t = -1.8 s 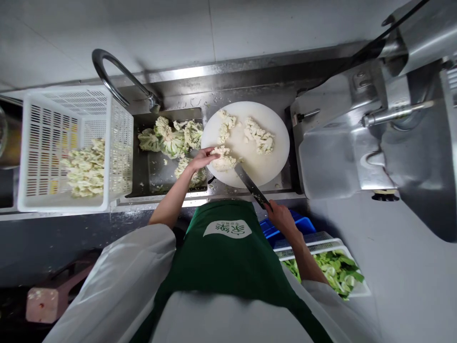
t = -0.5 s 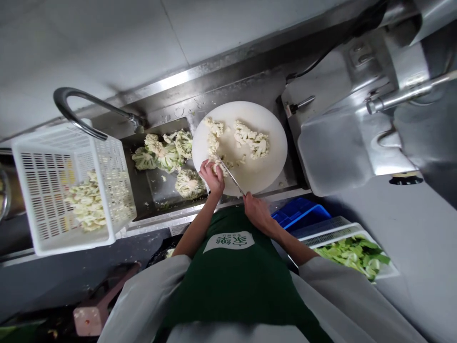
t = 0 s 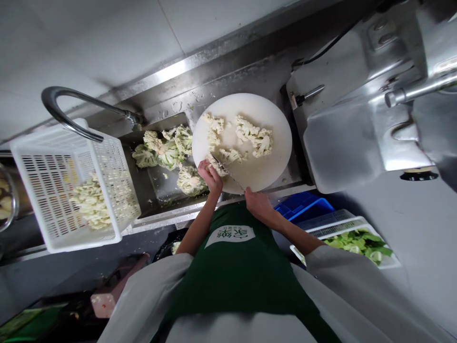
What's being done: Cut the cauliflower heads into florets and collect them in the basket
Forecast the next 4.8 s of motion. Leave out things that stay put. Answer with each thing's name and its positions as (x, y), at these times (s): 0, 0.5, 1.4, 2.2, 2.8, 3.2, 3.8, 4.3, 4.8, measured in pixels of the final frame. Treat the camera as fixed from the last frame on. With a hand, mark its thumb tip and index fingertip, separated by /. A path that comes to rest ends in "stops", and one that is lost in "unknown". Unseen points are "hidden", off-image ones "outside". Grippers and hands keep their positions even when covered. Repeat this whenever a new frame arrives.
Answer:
steel cleaver: (231, 175) (252, 173) (285, 187) (240, 184) (161, 306) (214, 210) (257, 178) (253, 167) (253, 169)
cauliflower chunk: (216, 166) (215, 168) (215, 168) (215, 168) (215, 168) (215, 168) (224, 164) (231, 158) (230, 162)
handful of cauliflower trimmings: (231, 155) (231, 155) (253, 167) (244, 189) hidden hidden hidden hidden hidden
left hand: (209, 167)/(211, 163) (193, 164)/(197, 159) (255, 162)/(246, 151) (250, 184)/(243, 178) unknown
right hand: (247, 196)/(247, 195) (270, 198)/(273, 198) (293, 208)/(296, 216) (258, 214)/(260, 216) (182, 297)/(188, 290) (237, 236)/(241, 230) (279, 197)/(279, 195) (273, 189)/(271, 189) (275, 190)/(274, 191)

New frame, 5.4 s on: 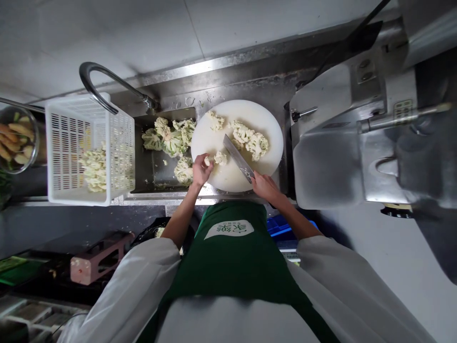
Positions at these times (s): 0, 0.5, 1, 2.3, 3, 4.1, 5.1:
steel cleaver: (238, 158) (238, 158) (237, 157) (243, 166) (231, 165) (216, 148) (198, 141)
cauliflower chunk: (220, 157) (223, 151) (207, 146) (214, 162) (214, 162) (214, 162) (208, 165)
left hand: (213, 163)/(211, 155) (222, 154)/(221, 147) (209, 143)/(204, 139) (229, 179)/(229, 174) (230, 179)/(231, 175) (207, 166)/(207, 167) (204, 168)/(205, 165)
right hand: (252, 178)/(253, 178) (251, 178)/(252, 175) (252, 178)/(252, 177) (258, 191)/(259, 189) (246, 188)/(247, 186) (232, 177)/(235, 174) (218, 167)/(222, 164)

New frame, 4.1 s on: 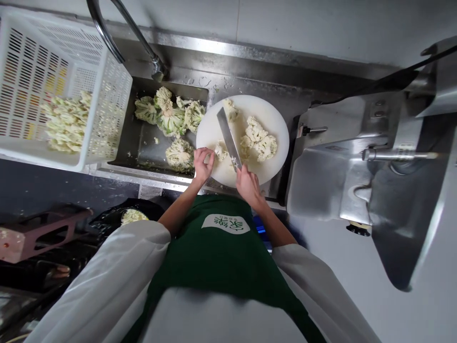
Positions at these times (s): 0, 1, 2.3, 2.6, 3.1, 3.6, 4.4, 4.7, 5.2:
steel cleaver: (228, 138) (212, 125) (203, 138) (226, 128) (240, 141) (213, 127) (277, 147) (278, 162) (251, 151)
cauliflower chunk: (221, 152) (213, 153) (211, 159) (214, 152) (218, 153) (216, 155) (212, 158) (212, 160) (207, 158)
left hand: (214, 154)/(213, 155) (209, 155)/(210, 152) (209, 161)/(210, 160) (213, 160)/(211, 149) (217, 152)/(218, 150) (218, 155)/(218, 153) (218, 145)/(216, 149) (218, 148)/(218, 151) (212, 150)/(208, 151)
right hand: (238, 171)/(240, 169) (226, 157)/(229, 156) (215, 163)/(216, 162) (232, 160)/(234, 160) (244, 173)/(244, 174) (219, 156)/(222, 155) (268, 178)/(265, 178) (271, 190)/(270, 191) (252, 179)/(252, 180)

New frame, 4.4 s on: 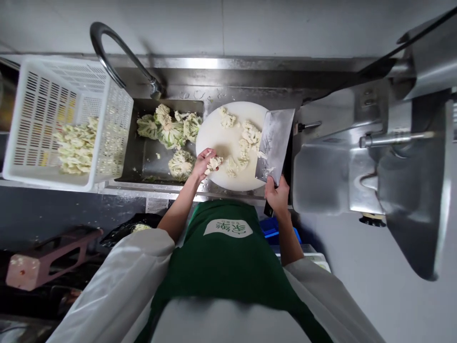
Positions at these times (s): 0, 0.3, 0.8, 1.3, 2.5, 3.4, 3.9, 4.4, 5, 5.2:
steel cleaver: (274, 146) (278, 160) (250, 153) (212, 139) (283, 156) (285, 159) (287, 153) stops
cauliflower chunk: (214, 164) (213, 165) (209, 164) (211, 167) (225, 156) hidden hidden hidden hidden hidden
left hand: (217, 150)/(216, 155) (218, 153)/(218, 156) (212, 156)/(209, 158) (210, 163)/(207, 164) (229, 161)/(228, 152) (243, 167)/(240, 155) (238, 157)/(233, 146) (235, 152)/(232, 150) (233, 159)/(237, 154) (233, 155)/(236, 153)
right hand: (269, 177)/(267, 177) (274, 189)/(273, 190) (254, 180)/(254, 181) (223, 168)/(223, 168) (274, 183)/(273, 185) (278, 183)/(275, 187) (282, 178)/(279, 181) stops

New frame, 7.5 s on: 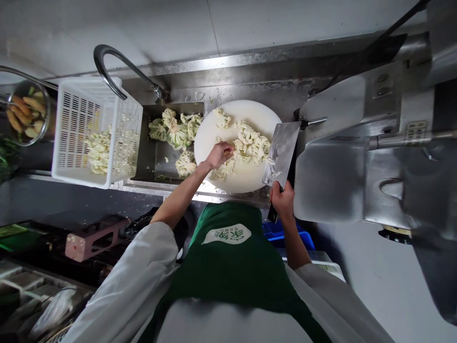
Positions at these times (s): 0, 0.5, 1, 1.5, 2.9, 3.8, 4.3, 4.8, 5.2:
steel cleaver: (281, 155) (283, 155) (287, 156) hidden (284, 154) (289, 161) (277, 170) (264, 180) (293, 187)
handful of cauliflower florets: (224, 169) (224, 169) (224, 169) (224, 169) (219, 159) (218, 151) (67, 153) hidden hidden
left hand: (232, 155)/(233, 152) (231, 150)/(234, 153) (225, 149)/(228, 150) (219, 139)/(216, 136) (228, 170)/(226, 162) (228, 151)/(224, 147) (72, 138)/(86, 140) unknown

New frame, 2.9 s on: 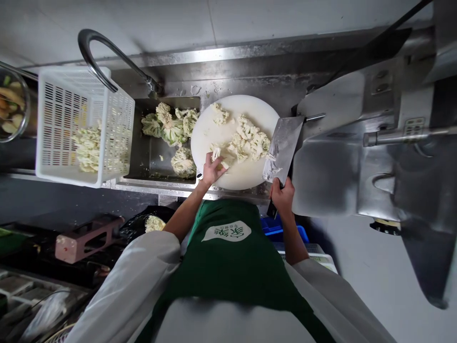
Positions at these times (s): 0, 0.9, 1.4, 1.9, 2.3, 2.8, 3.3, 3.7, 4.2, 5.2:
steel cleaver: (283, 151) (288, 157) (277, 167) (264, 177) (293, 183) (302, 165) (301, 164) (303, 163) (291, 164) (226, 160)
handful of cauliflower florets: (217, 155) (216, 148) (52, 150) hidden hidden hidden hidden hidden hidden hidden
few cauliflower florets: hidden hidden hidden hidden hidden (229, 159) (243, 162) (228, 166) (214, 160) hidden
left hand: (227, 167)/(224, 159) (226, 148)/(222, 143) (58, 134)/(73, 136) unknown
right hand: (275, 178)/(275, 182) (279, 184)/(280, 190) unknown

